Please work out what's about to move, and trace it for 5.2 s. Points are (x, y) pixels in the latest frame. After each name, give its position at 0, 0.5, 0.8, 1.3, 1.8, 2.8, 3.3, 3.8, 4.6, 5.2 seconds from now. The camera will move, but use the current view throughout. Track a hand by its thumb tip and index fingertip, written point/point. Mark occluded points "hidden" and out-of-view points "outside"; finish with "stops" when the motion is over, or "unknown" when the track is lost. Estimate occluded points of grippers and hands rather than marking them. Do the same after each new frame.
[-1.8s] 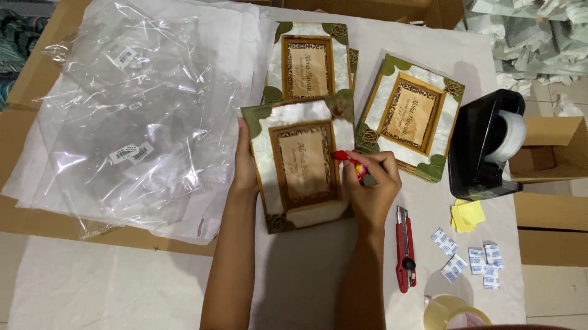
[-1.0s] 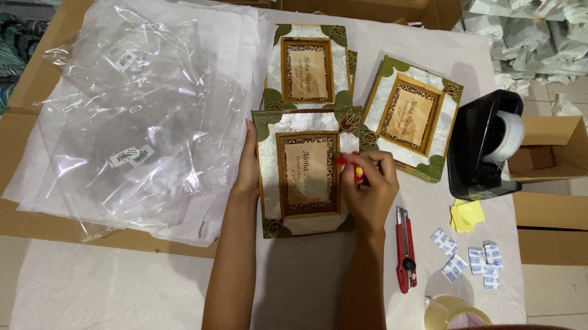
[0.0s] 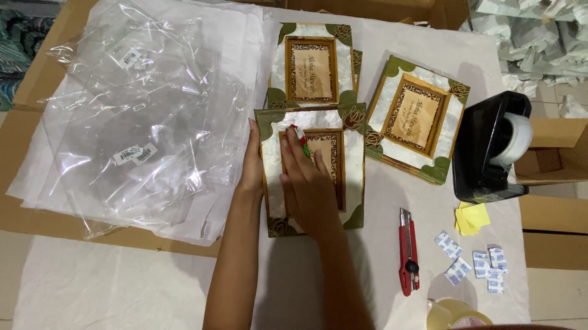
red multicolored cloth: (300, 140) (310, 156) (299, 149) (295, 173) (291, 162) (316, 154) (287, 167) (305, 208) (289, 150) (301, 210)
left hand: (259, 121)/(255, 118) (259, 122)/(252, 119) (271, 111)/(265, 108) (272, 117)/(265, 115) (268, 118)/(262, 116) (262, 119)/(255, 118) (262, 121)/(254, 120) (258, 122)/(252, 119) (260, 120)/(259, 120) (261, 124)/(253, 119)
right hand: (282, 171)/(279, 138) (310, 164)/(305, 146) (290, 172)/(280, 146) (298, 173)/(290, 156) (298, 165)/(287, 146) (327, 168)/(321, 149) (294, 174)/(289, 159) (305, 211)/(300, 198) (292, 172)/(289, 143) (300, 211)/(300, 210)

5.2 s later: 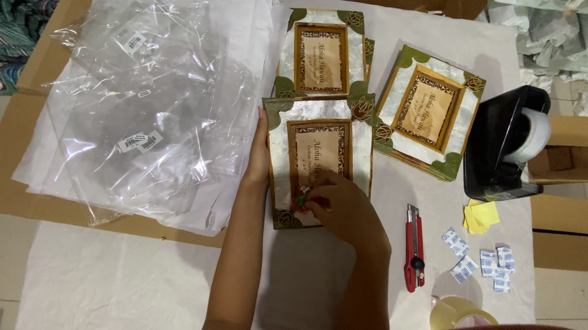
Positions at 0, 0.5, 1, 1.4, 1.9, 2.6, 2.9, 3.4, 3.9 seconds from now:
red multicolored cloth: (307, 201) (324, 141) (318, 142) (339, 158) (325, 203) (329, 205) (308, 207) (281, 187) (291, 148)
left hand: (268, 112)/(260, 107) (270, 114)/(265, 107) (267, 115)/(260, 109) (267, 113)/(259, 107) (265, 114)/(257, 108) (266, 113)/(259, 106) (267, 114)/(260, 107) (268, 116)/(263, 111) (307, 146)/(305, 143)
right hand: (306, 202)/(305, 201) (326, 154)/(332, 127) (317, 157)/(318, 139) (342, 168)/(335, 162) (332, 205)/(326, 203) (331, 214)/(328, 209) (314, 213)/(313, 212) (286, 187)/(287, 189) (288, 162)/(289, 136)

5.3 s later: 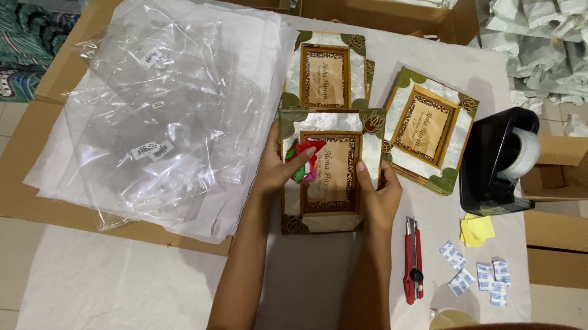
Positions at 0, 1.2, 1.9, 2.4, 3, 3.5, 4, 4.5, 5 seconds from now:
white photo frame with green corners: (331, 171) (332, 172) (323, 179) (323, 179) (322, 179) (323, 179) (318, 186) (313, 189) (321, 186)
red multicolored cloth: (304, 159) (299, 157) (284, 144) (288, 175) (278, 136) (288, 159) (290, 175) (286, 175) (294, 171)
left hand: (309, 155)/(282, 117) (304, 150)/(297, 142) (286, 136)/(284, 134) (296, 175)/(291, 166) (283, 129)/(253, 110) (296, 160)/(271, 114) (301, 171)/(268, 123) (301, 169)/(272, 112) (308, 163)/(271, 103)
right hand: (355, 159)/(365, 159) (355, 163)/(367, 162) (348, 163)/(359, 162) (349, 163)/(362, 163) (349, 164)/(359, 162) (350, 165)/(361, 163) (344, 170)/(355, 175) (330, 182)/(352, 155) (347, 185)/(364, 154)

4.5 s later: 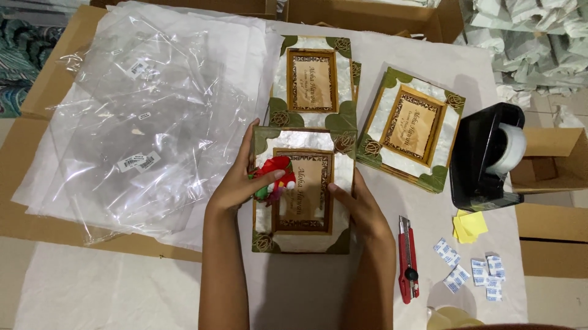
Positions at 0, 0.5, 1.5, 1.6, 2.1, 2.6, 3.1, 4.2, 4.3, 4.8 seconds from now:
white photo frame with green corners: (302, 191) (310, 187) (313, 138) (319, 138) (309, 128) (301, 131) (301, 129) (299, 119) (301, 119) (305, 121)
red multicolored cloth: (275, 178) (282, 173) (270, 155) (280, 161) (277, 160) (295, 157) (321, 155) (310, 141) (298, 141) (337, 142)
left hand: (288, 171)/(258, 116) (295, 165)/(256, 107) (257, 144)/(270, 137) (228, 141)/(257, 131) (242, 141)/(267, 139) (237, 151)/(256, 133) (234, 148)/(255, 126) (232, 125)/(248, 124) (235, 125)/(251, 129) (233, 132)/(255, 122)
right hand: (318, 183)/(340, 155) (336, 185)/(352, 153) (342, 174)/(377, 146) (356, 168)/(385, 144) (318, 170)/(338, 145) (296, 178)/(287, 161) (318, 175)/(316, 158) (300, 176)/(304, 147) (291, 178)/(291, 148) (330, 175)/(337, 144)

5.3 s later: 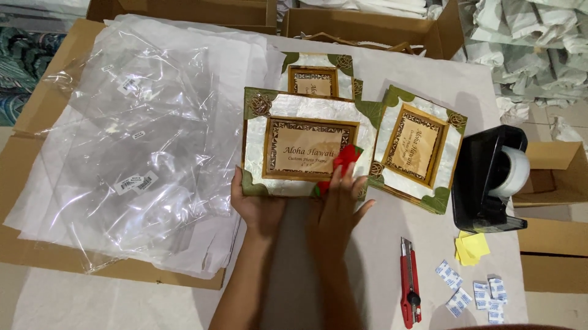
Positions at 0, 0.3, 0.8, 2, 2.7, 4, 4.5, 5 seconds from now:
white photo frame with green corners: (311, 148) (313, 149) (309, 147) (303, 153) (322, 158) (326, 172) stops
red multicolored cloth: (342, 166) (302, 166) (342, 162) (355, 150) (388, 155) (348, 143) (359, 145) (357, 137)
left hand: (237, 161)/(260, 150) (245, 160)/(262, 153) (236, 163)/(254, 150) (231, 158)/(245, 161) (253, 161)/(262, 152) (264, 165)/(276, 170) (264, 165)/(274, 163) (263, 165)/(275, 164)
right hand: (328, 199)/(340, 166) (287, 203)/(290, 173) (333, 198)/(342, 164) (358, 164)/(353, 151) (389, 162)/(390, 146) (346, 160)/(351, 131) (359, 158)/(361, 128) (352, 161)/(353, 134)

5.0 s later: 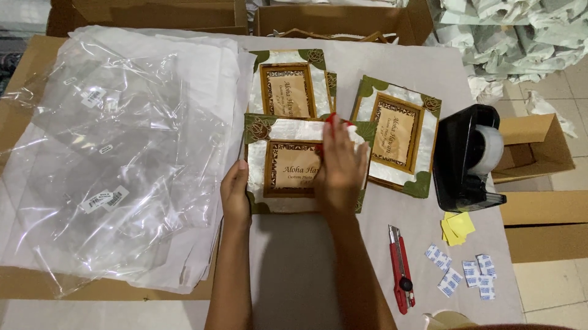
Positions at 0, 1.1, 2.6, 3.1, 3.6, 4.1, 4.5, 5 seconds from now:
red multicolored cloth: (333, 128) (323, 129) (354, 136) (338, 127) (318, 131) (350, 133) (322, 132) (289, 138)
right hand: (331, 153)/(327, 125) (324, 155)/(316, 127) (358, 152)/(360, 124) (329, 153)/(324, 126) (313, 158)/(306, 129) (346, 148)/(352, 125) (319, 157)/(313, 126) (287, 163)/(267, 140)

